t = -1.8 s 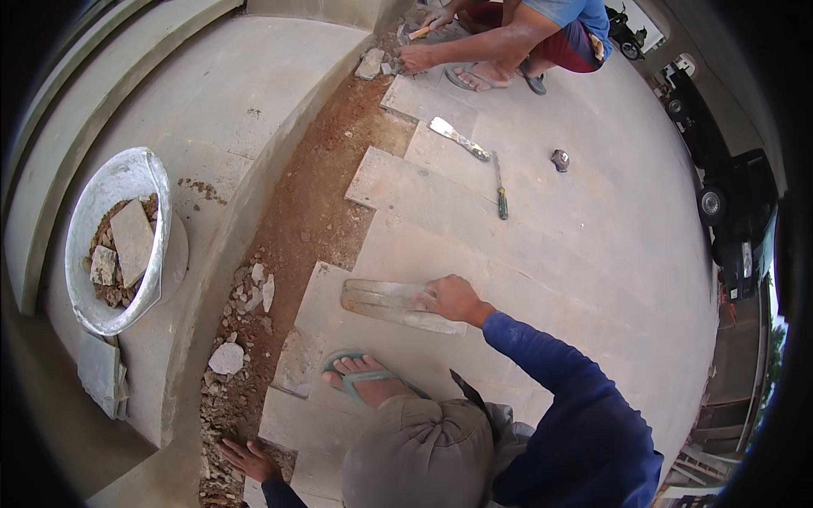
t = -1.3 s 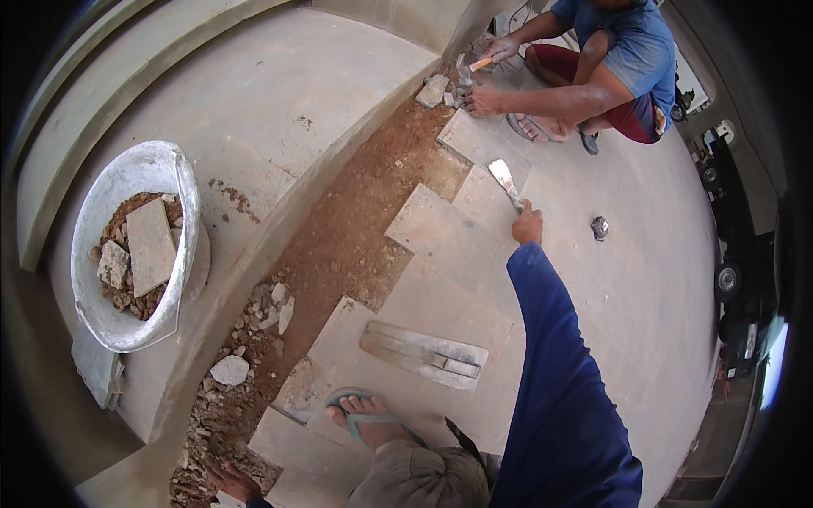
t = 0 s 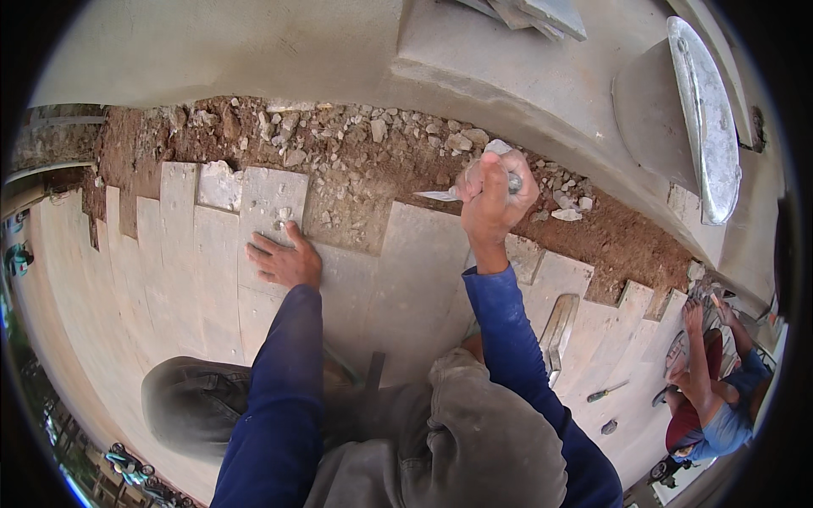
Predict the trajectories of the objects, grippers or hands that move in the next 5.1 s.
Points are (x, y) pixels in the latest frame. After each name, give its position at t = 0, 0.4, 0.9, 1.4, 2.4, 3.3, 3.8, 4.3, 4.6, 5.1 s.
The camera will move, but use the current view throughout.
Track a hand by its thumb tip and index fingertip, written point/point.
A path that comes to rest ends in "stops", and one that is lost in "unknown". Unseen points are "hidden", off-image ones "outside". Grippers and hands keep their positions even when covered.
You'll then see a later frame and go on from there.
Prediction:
putty knife with yellow-green handle: (460, 193) (439, 203) (430, 189) (504, 191) (507, 207) (486, 214) (507, 199) (616, 279) (637, 274) (636, 432)
right hand: (465, 156)/(470, 181) (449, 163)/(453, 185) (450, 141)/(452, 163) (525, 140)/(526, 166) (500, 160)/(502, 184) (478, 180)/(482, 201) (420, 155)/(433, 175) (490, 162)/(490, 175) (524, 155)/(523, 168) (540, 329)/(554, 323)

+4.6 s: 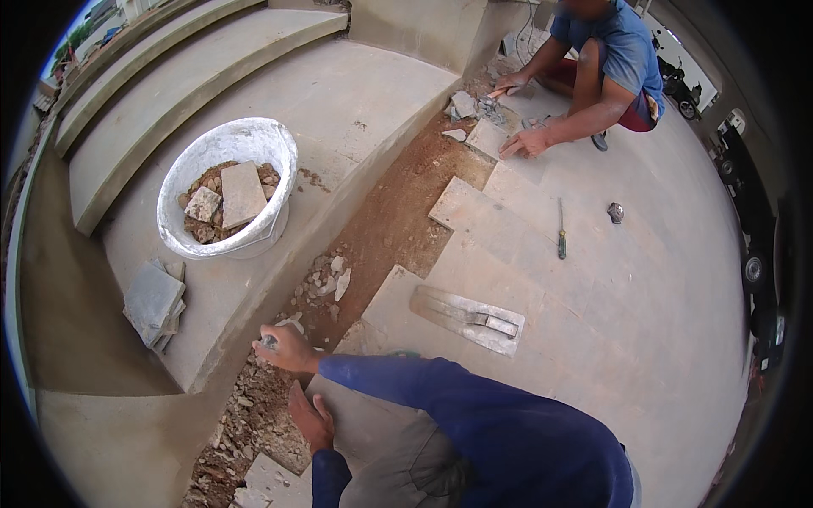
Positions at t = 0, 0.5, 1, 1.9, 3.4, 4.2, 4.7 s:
putty knife with yellow-green handle: (269, 342) (379, 369) (473, 380) (459, 362) (267, 352) (250, 416) (246, 428)
left hand: (316, 393)/(291, 381) (293, 392)/(263, 382) (289, 406)/(269, 393) (320, 395)/(302, 380) (266, 434)/(260, 432) (266, 451)/(252, 451) (260, 466)/(252, 466)
right hand: (252, 344)/(266, 342) (403, 351)/(415, 328) (416, 378)/(426, 359) (413, 368)/(419, 348) (276, 301)/(286, 322) (248, 379)/(265, 391) (245, 385)/(263, 394)

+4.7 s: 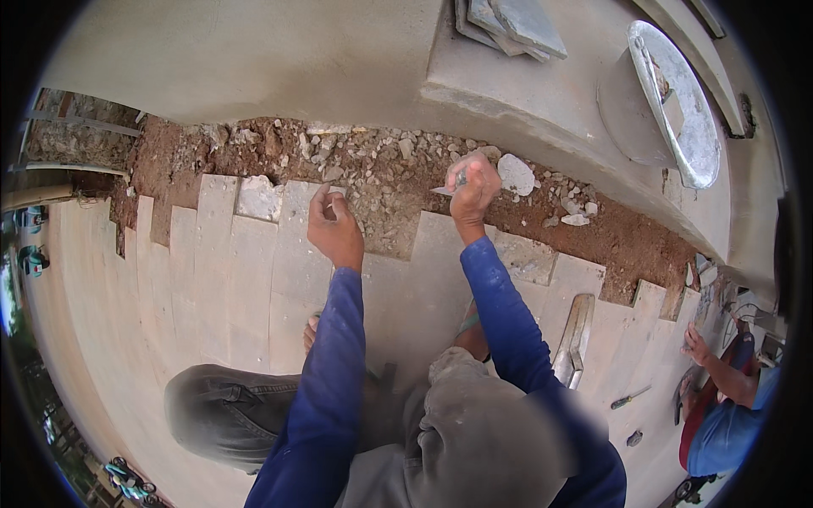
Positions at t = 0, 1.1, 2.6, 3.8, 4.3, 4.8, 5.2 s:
putty knife with yellow-green handle: (451, 187) (483, 177) (447, 263) stops
white concrete chunk with rubble pieces: (514, 174) (514, 174) (514, 174) (437, 165) (598, 57) (669, 112) (669, 112)
left hand: (337, 197)/(328, 186) (353, 196)/(351, 188) (420, 150)/(393, 137) (434, 156)/(432, 155) (643, 20)/(639, 35) (610, 4)/(601, 13) (332, 154)/(346, 149)
right hand: (478, 159)/(458, 179) (525, 141)/(497, 157) (559, 187)/(564, 183) (465, 161)/(469, 150) (664, 72)/(648, 51) (735, 118)/(727, 123) (543, 220)/(544, 214)

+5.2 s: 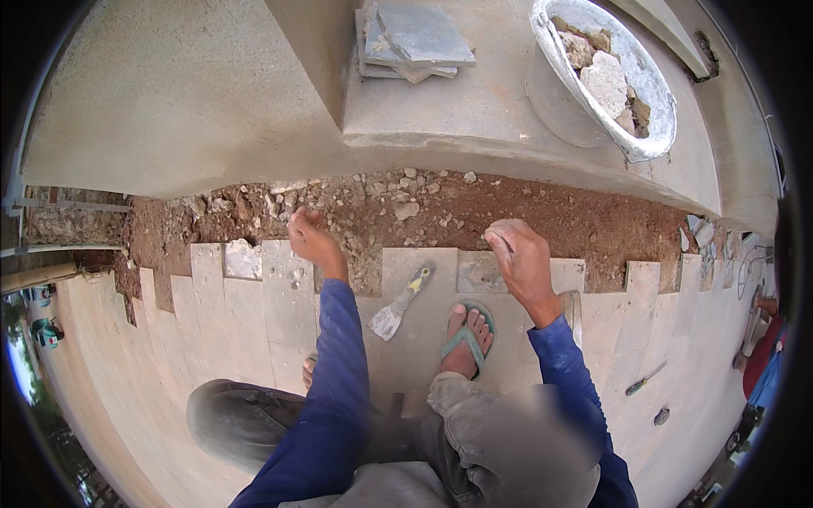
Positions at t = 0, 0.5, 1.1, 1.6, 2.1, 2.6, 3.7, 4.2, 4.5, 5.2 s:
steel finishing trowel: (572, 317) (572, 317) (551, 364) (484, 174) (478, 214) (521, 217) (444, 180) (431, 201) (470, 201) (446, 217)
left hand: (293, 216)/(307, 207) (352, 206)/(352, 200) (385, 205)/(376, 195) (394, 207)/(378, 195) (394, 208)/(385, 194) (379, 196)/(362, 183) (370, 224)/(352, 214) (361, 226)/(350, 213) (379, 220)/(367, 209) (396, 225)/(379, 212)
right hand: (494, 238)/(493, 231) (551, 286)/(560, 265) (556, 375)/(553, 387) (482, 192)/(497, 185) (478, 234)/(491, 225) (513, 239)/(526, 236) (450, 202)/(451, 196) (438, 222)/(444, 215) (465, 217)/(480, 217) (449, 215)/(471, 219)

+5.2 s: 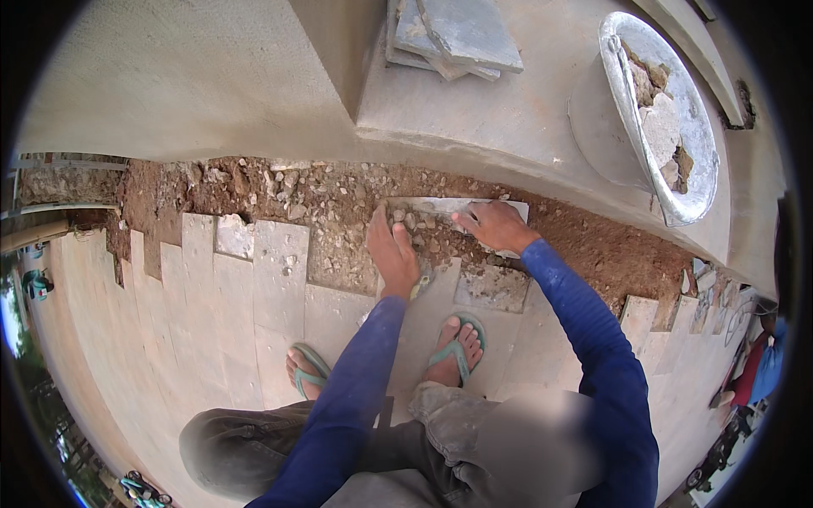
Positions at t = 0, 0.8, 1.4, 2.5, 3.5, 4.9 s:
steel finishing trowel: (453, 222) (494, 229) (741, 243) (732, 278) (538, 260) (570, 279)
putty knife with yellow-green handle: (420, 281) (420, 281) hidden (402, 294) (397, 336) (397, 336)
left hand: (400, 224)/(383, 205) (435, 191)/(443, 185) unknown
right hand: (458, 220)/(479, 225) (490, 220)/(510, 238) (767, 163)/(753, 227) (679, 329)/(690, 327) (540, 297)/(550, 287) (561, 311)/(567, 314)

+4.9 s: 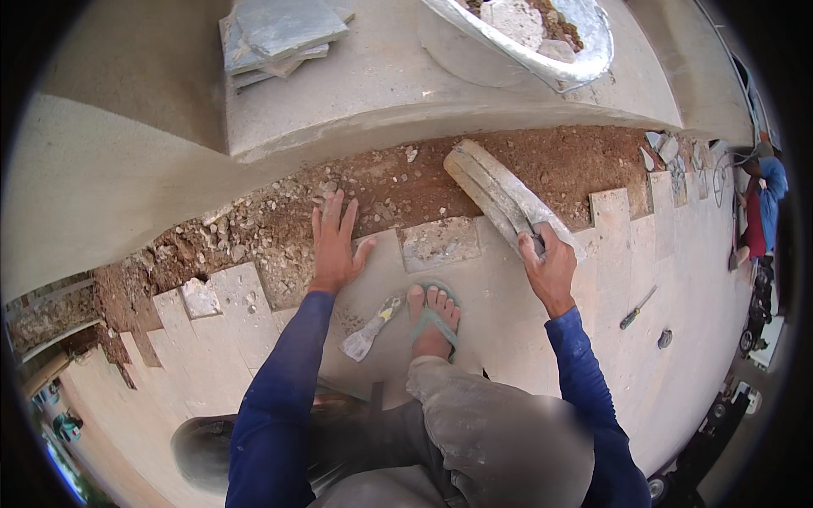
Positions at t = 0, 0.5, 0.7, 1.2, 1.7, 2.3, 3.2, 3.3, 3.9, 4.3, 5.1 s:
steel finishing trowel: (512, 203) (524, 303) (524, 303) (524, 303) (524, 303) (524, 303) (524, 303) (524, 303) (524, 303) (524, 303) (440, 153)
green-handled screwdriver: (636, 309) (636, 309) (644, 302) (552, 252) (422, 222) (427, 219) (406, 174) (414, 191) (486, 201) (559, 297) (524, 316)
left hand: (373, 238)/(356, 201) (373, 216)/(378, 201) (341, 215)/(345, 204) (337, 233)/(317, 210) (345, 224)/(323, 202) (340, 228)/(312, 207) (343, 227)/(314, 203) (343, 229)/(312, 205) (351, 221)/(314, 194) (435, 198)/(433, 161) (290, 230)/(264, 230)
right hand: (517, 239)/(527, 239) (572, 309)/(572, 312) (617, 315)/(620, 322) (562, 270)/(560, 267) (429, 231)/(432, 233) (440, 231)/(441, 232) (414, 178)/(432, 170) (424, 190)/(444, 183) (494, 214)/(502, 219) (550, 307)/(558, 305) (435, 178)/(449, 166)

